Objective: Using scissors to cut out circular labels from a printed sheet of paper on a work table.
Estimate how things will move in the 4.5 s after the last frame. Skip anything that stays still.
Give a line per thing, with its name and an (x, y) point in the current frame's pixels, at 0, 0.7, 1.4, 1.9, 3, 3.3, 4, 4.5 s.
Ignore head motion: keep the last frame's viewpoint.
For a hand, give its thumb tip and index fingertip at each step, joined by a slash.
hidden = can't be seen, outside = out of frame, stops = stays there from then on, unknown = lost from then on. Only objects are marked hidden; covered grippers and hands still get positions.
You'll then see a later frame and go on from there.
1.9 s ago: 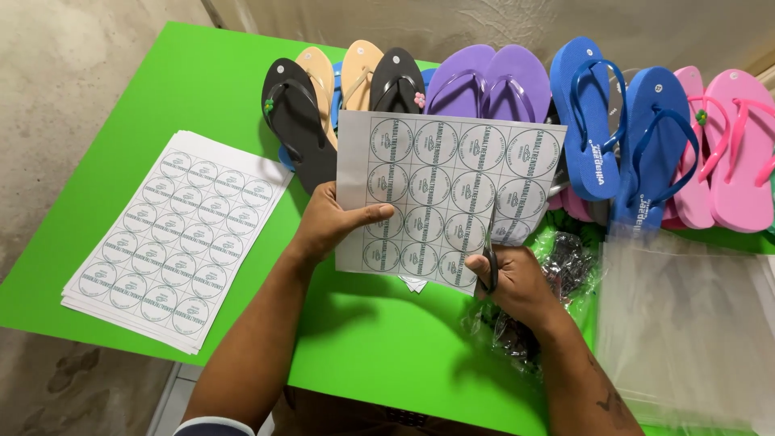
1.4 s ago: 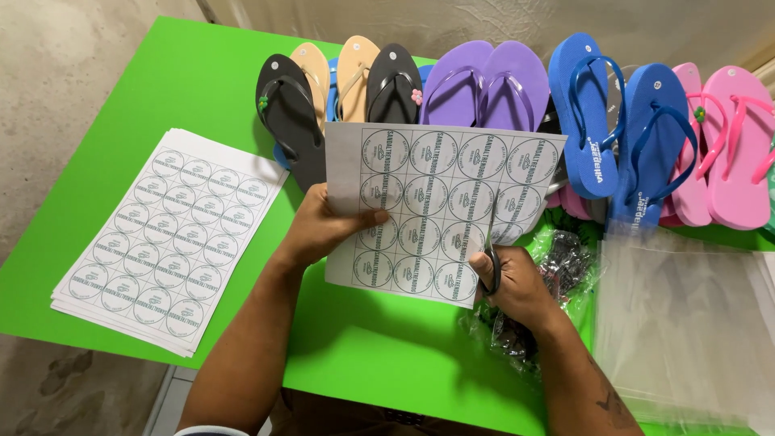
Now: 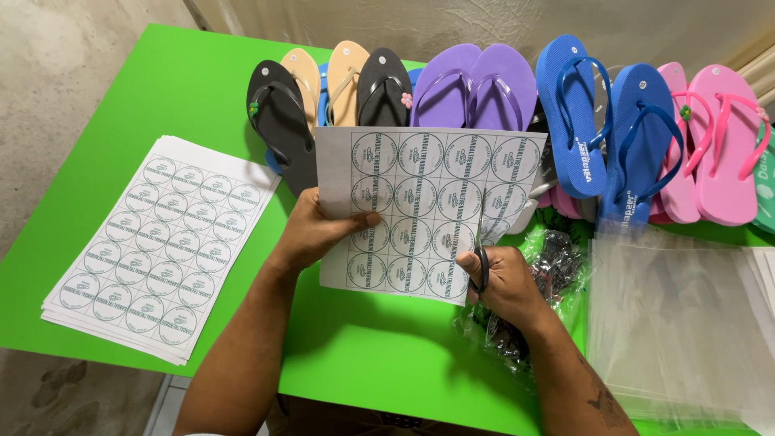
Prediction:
printed sheet of circular labels: (411, 211) (411, 220) (411, 220) (410, 220) (409, 225) stops

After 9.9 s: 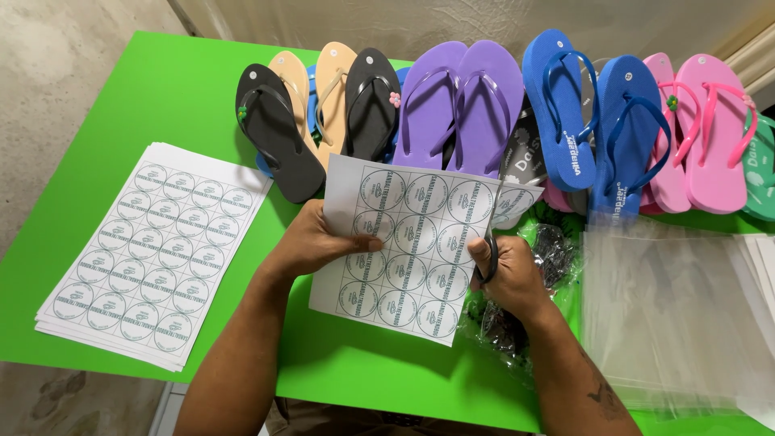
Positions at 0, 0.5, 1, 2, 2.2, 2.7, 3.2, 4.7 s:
black-handled scissors: (489, 240) (490, 239) (489, 239) (539, 215) (540, 217) (551, 219) (525, 219) (500, 230)
printed sheet of circular labels: (403, 247) (404, 246) (404, 245) (327, 198) (284, 185) (277, 182) (265, 190) (265, 190)
paper strip of four labels: (517, 203) (515, 204) (513, 202) (474, 221) (474, 221) (474, 221) (474, 221) (388, 217)
left hand: (387, 249)/(376, 238) (387, 248)/(376, 237) (388, 247)/(378, 237) (310, 203)/(300, 185) (269, 175)/(236, 163) (248, 172)/(176, 151) (303, 171)/(258, 146) (374, 215)/(383, 220)
right hand: (467, 235)/(472, 288) (467, 232)/(470, 288) (468, 232)/(474, 288) (520, 207)/(487, 233) (518, 208)/(488, 226) (504, 203)/(513, 206) (484, 218)/(514, 212) (463, 239)/(490, 221)

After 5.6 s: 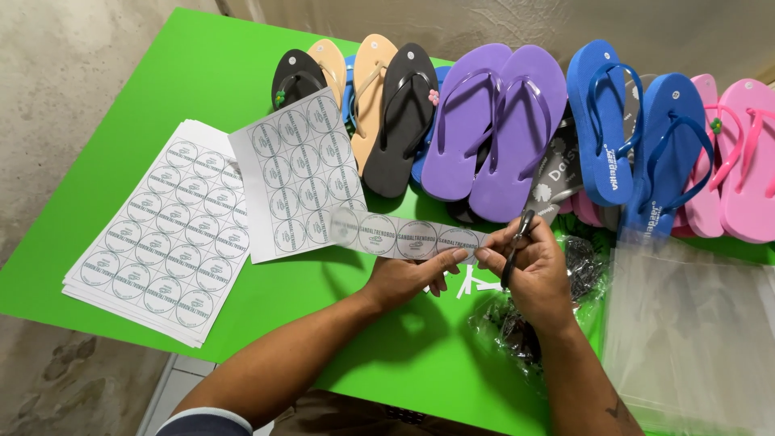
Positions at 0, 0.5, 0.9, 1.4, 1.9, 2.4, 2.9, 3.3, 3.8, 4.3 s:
black-handled scissors: (517, 242) (475, 262) (457, 278) (454, 276) (456, 275) (456, 275) (455, 272) stops
paper strip of four labels: (409, 239) (380, 223) (386, 228) stops
left hand: (460, 256)/(456, 261) (430, 221)/(440, 233) (438, 225)/(444, 242) (440, 228)/(445, 244) (442, 231)/(445, 243) (442, 228)/(446, 239) (439, 232)/(442, 239) (439, 230)/(441, 237) stops
right hand: (480, 251)/(506, 233) (470, 264)/(449, 297) (445, 280)/(440, 315) (442, 276)/(442, 319) (442, 275)/(443, 319) (441, 273)/(444, 318) (439, 274)/(445, 318) stops

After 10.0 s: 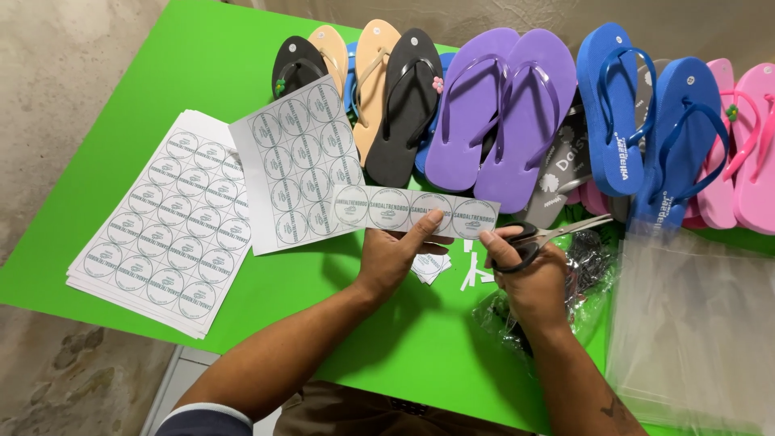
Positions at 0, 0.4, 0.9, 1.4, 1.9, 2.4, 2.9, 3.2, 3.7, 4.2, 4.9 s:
black-handled scissors: (540, 237) (553, 239) (479, 251) (463, 266) (463, 267) (464, 267) (463, 266) stops
paper strip of four labels: (417, 212) (416, 219) (394, 198) (415, 217) (417, 218) (419, 219) (417, 218) stops
left hand: (441, 221)/(440, 217) (444, 223)/(448, 234) (421, 207)/(431, 210) (443, 224)/(452, 239) (445, 227)/(449, 235) stops
right hand: (486, 235)/(487, 239) (496, 229)/(496, 230) (479, 248)/(445, 283) (451, 271)/(444, 304) (448, 273)/(448, 310) (449, 271)/(449, 309) (449, 271)/(451, 312) (447, 271)/(451, 313) stops

